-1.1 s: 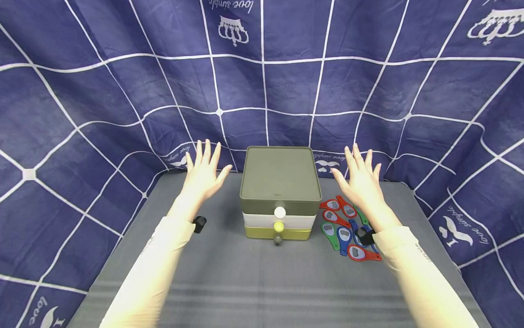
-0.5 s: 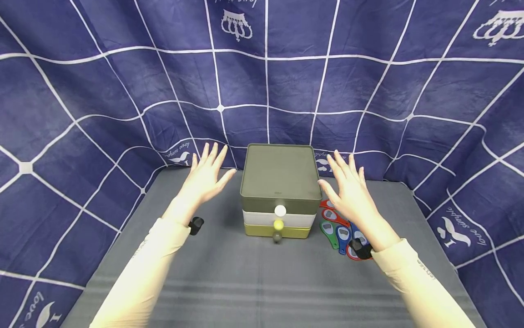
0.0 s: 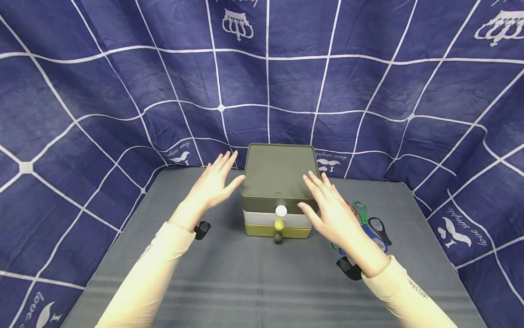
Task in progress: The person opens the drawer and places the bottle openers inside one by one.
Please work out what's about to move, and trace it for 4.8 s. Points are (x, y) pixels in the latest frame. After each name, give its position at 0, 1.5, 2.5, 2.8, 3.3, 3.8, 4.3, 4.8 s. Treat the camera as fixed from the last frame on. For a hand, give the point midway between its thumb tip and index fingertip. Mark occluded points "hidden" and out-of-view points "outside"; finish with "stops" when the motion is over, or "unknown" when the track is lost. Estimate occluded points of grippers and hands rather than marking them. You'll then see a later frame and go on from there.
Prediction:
olive green drawer with white knob: (281, 206) (282, 207) (281, 216) (281, 227) (281, 232) stops
right hand: (300, 192) (282, 215) (281, 226) (280, 242) (279, 253) (285, 266) (351, 249) (358, 251)

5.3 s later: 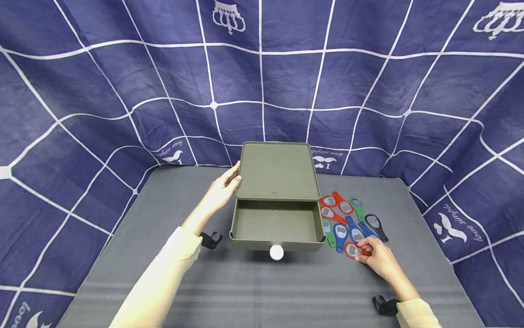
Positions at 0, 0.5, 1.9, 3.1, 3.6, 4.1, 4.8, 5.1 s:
red bottle opener: (357, 251) (357, 254) (289, 211) (270, 233) stops
right hand: (358, 258) (360, 258) (289, 212) (273, 228) (319, 198) (363, 209) (383, 230) (383, 230)

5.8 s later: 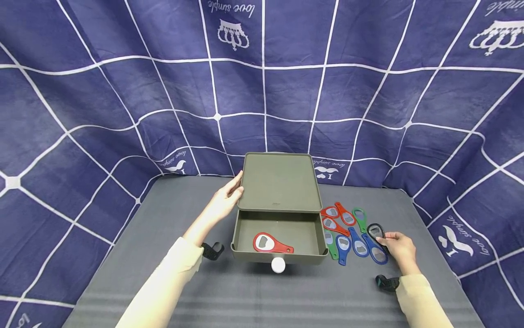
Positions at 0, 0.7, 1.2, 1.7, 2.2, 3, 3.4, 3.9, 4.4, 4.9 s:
black bottle opener: (377, 235) (365, 212) (335, 203) (303, 221) (288, 233) (295, 235) (299, 238) stops
right hand: (384, 241) (367, 216) (332, 206) (297, 222) (283, 235) (286, 234) (320, 211) (370, 221) (379, 244) (378, 249)

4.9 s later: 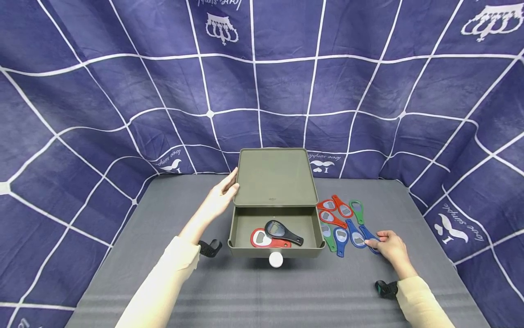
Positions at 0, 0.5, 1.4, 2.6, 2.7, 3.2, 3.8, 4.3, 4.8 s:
blue bottle opener: (371, 240) (371, 241) (358, 208) (280, 230) (279, 231) (275, 236) (271, 232) stops
right hand: (375, 241) (375, 241) (360, 203) (277, 224) (276, 226) (278, 228) (281, 247) (273, 289) (273, 269)

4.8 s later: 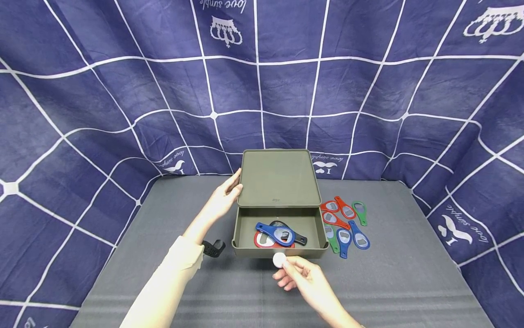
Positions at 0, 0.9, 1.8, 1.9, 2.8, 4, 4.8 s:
olive green drawer with white knob: (279, 240) (279, 226) (279, 213) stops
white drawer with yellow knob: hidden hidden (272, 226) (272, 226) (278, 227) (279, 239) (279, 248)
right hand: (276, 269) (274, 243) (275, 224) (275, 224) (278, 241) (275, 257) (274, 272)

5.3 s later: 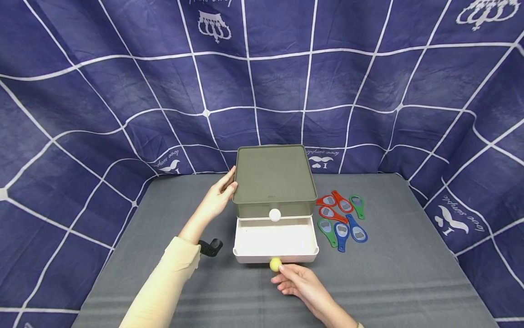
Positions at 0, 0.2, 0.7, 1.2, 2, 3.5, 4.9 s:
blue bottle opener: (357, 231) (357, 231) (357, 231) (354, 229) (354, 227) (284, 240) (276, 247)
right hand: (273, 274) (287, 277) (345, 236) (357, 228) (356, 228) (281, 238) (294, 228)

